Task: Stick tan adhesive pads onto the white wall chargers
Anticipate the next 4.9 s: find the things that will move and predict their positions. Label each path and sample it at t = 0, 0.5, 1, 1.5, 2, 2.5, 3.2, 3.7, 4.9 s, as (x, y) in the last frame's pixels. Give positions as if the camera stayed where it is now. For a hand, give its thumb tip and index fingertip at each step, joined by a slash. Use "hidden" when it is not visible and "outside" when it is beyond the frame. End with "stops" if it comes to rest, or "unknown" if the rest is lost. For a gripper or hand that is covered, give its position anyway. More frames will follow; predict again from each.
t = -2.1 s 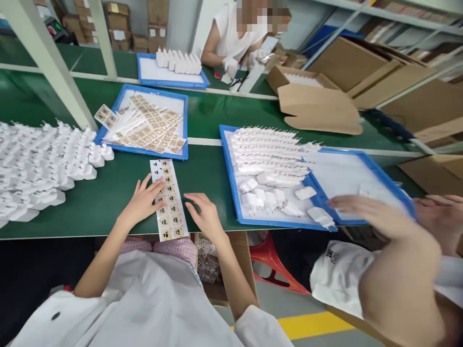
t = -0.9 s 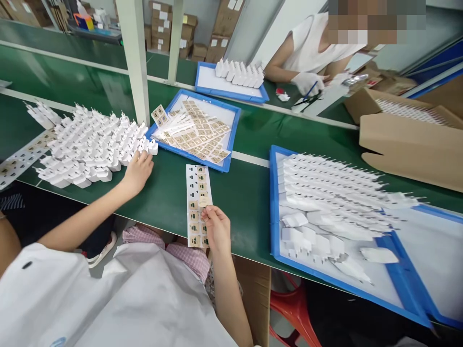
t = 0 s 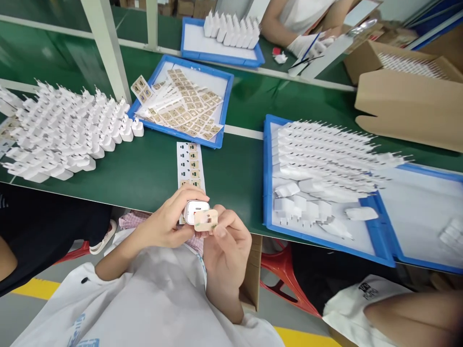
white wall charger: (195, 210) (197, 214) (198, 213) (201, 211) (203, 209) (209, 215) (207, 218) (208, 222) (209, 228)
tan adhesive pad: (205, 220) (204, 219) (204, 217) (205, 214) (208, 213) (210, 217) (206, 219) (212, 222) (214, 230)
left hand: (197, 222)/(209, 202) (204, 233)/(213, 205) (203, 236)/(213, 205) (201, 217)/(213, 205) (205, 212)/(213, 205) (209, 228)/(216, 209) (206, 228)/(217, 214) (215, 243)/(208, 211) (211, 247)/(210, 217)
right hand: (216, 222)/(214, 237) (214, 224)/(211, 237) (213, 221)/(212, 233) (212, 217)/(213, 231) (212, 217)/(215, 232) (201, 218)/(220, 221) (210, 206)/(210, 211) (209, 234)/(212, 228) (221, 241)/(212, 247)

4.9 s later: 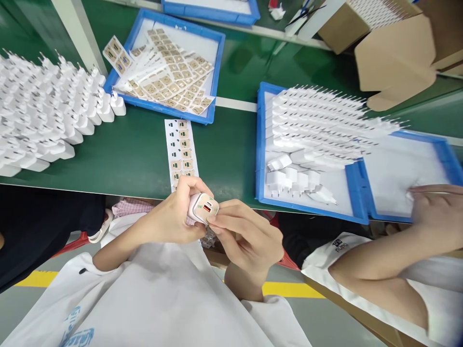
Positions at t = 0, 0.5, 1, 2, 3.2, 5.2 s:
white wall charger: (200, 207) (206, 215) (202, 201) (368, 205) (349, 204) hidden
tan adhesive pad: (206, 208) (278, 202) hidden hidden hidden hidden
white wall charger: hidden hidden hidden (305, 174) (315, 172) (353, 208)
left hand: (204, 226)/(202, 195) (206, 223)/(209, 201) (215, 211)/(211, 191) (191, 167)/(190, 166) (318, 180)/(301, 176) unknown
right hand: (214, 219)/(205, 227) (285, 203)/(274, 208) (211, 221)/(211, 215) (367, 198)/(376, 204) (339, 203)/(345, 194) (342, 204)/(350, 198)

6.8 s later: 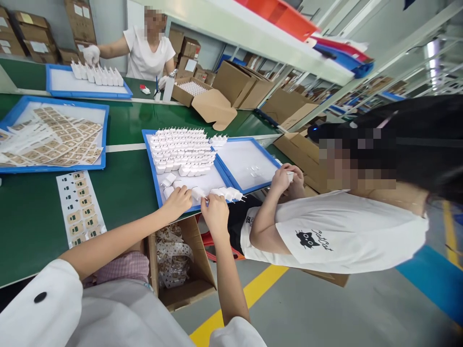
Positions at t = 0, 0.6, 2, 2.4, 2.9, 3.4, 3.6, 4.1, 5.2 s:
white wall charger: (187, 194) (203, 195) (195, 199) stops
white wall charger: (169, 180) (169, 180) (172, 179) (185, 197) (186, 204) stops
left hand: (185, 198)/(188, 205) (206, 205)/(211, 209) (169, 188)/(170, 191) (184, 207)/(183, 209) (181, 229)/(174, 227) (78, 222)/(82, 204) (81, 222)/(85, 209) (81, 226)/(84, 205) (0, 187)/(18, 190)
right hand: (205, 197)/(204, 202) (217, 201)/(215, 206) (198, 203)/(199, 208) (199, 203)/(201, 210) (201, 207)/(202, 215) (86, 214)/(78, 211) (86, 213)/(80, 215) (77, 217)/(77, 226) (77, 216)/(87, 223)

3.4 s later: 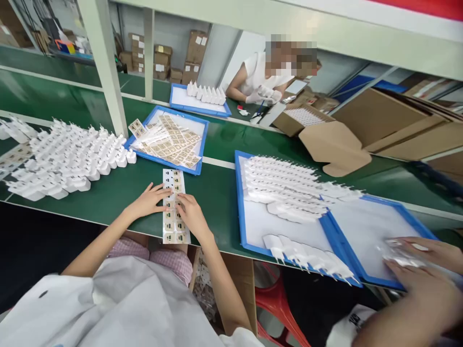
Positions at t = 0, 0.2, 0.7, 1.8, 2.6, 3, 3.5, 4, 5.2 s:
white wall charger: (131, 156) (131, 156) (131, 156) (131, 154) (180, 222) (179, 223) (181, 211) stops
tan adhesive pad: hidden hidden (170, 206) (179, 204) (201, 229) (196, 220) (190, 222) stops
left hand: (169, 206)/(173, 193) (170, 207)/(173, 197) (169, 210)/(173, 195) (139, 161)/(143, 166) (184, 242)/(187, 217) (190, 243)/(178, 215) (184, 239)/(196, 210) (186, 237)/(198, 211) (188, 228)/(196, 210)
right hand: (178, 203)/(173, 198) (176, 202)/(171, 201) (176, 204)/(174, 211) (183, 205)/(182, 212) (205, 228)/(205, 245) (200, 219)/(201, 236) (197, 224)/(196, 239) (198, 226)/(197, 241) (197, 225)/(198, 244)

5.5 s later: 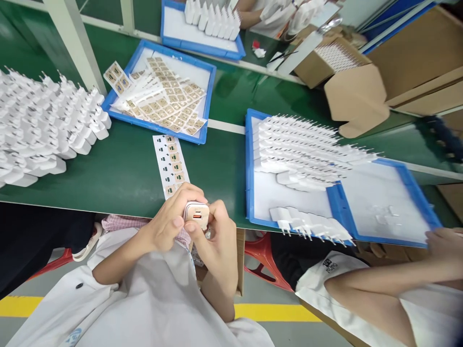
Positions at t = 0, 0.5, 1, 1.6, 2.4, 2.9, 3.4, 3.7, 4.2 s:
white wall charger: (196, 214) (200, 211) (206, 232) (196, 237) (190, 254) (187, 244) (186, 232) (190, 229) (193, 230)
tan adhesive pad: (198, 216) (203, 225) (209, 235) (196, 240) (191, 244) (188, 246) (186, 235) (191, 231) (194, 231)
left hand: (184, 222)/(209, 205) (189, 229)/(207, 210) (197, 244)/(216, 224) (191, 216)/(207, 238) (189, 257)/(202, 261) (165, 227)/(199, 243) (160, 211)/(196, 238) (168, 209)/(197, 235) (176, 209)/(197, 236)
right hand: (185, 218)/(207, 228) (190, 204)/(215, 224) (241, 222)/(219, 246) unknown

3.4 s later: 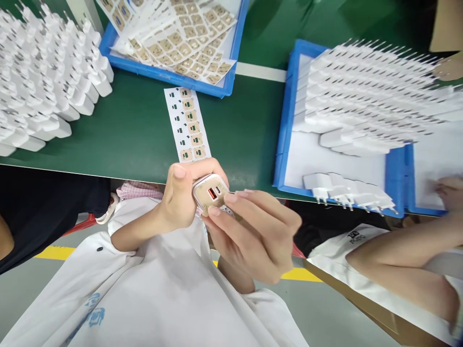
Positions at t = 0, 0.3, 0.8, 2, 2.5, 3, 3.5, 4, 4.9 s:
white wall charger: (210, 191) (214, 189) (216, 190) (228, 197) (240, 201) outside (391, 189) (408, 199) (408, 199)
left hand: (180, 157)/(220, 199) (189, 159)/(220, 196) (199, 159)/(219, 199) (197, 180)/(242, 200) (228, 190)/(256, 168) (235, 153)/(235, 158) (219, 141)/(225, 151) (175, 127)/(179, 133) (186, 157)/(191, 143)

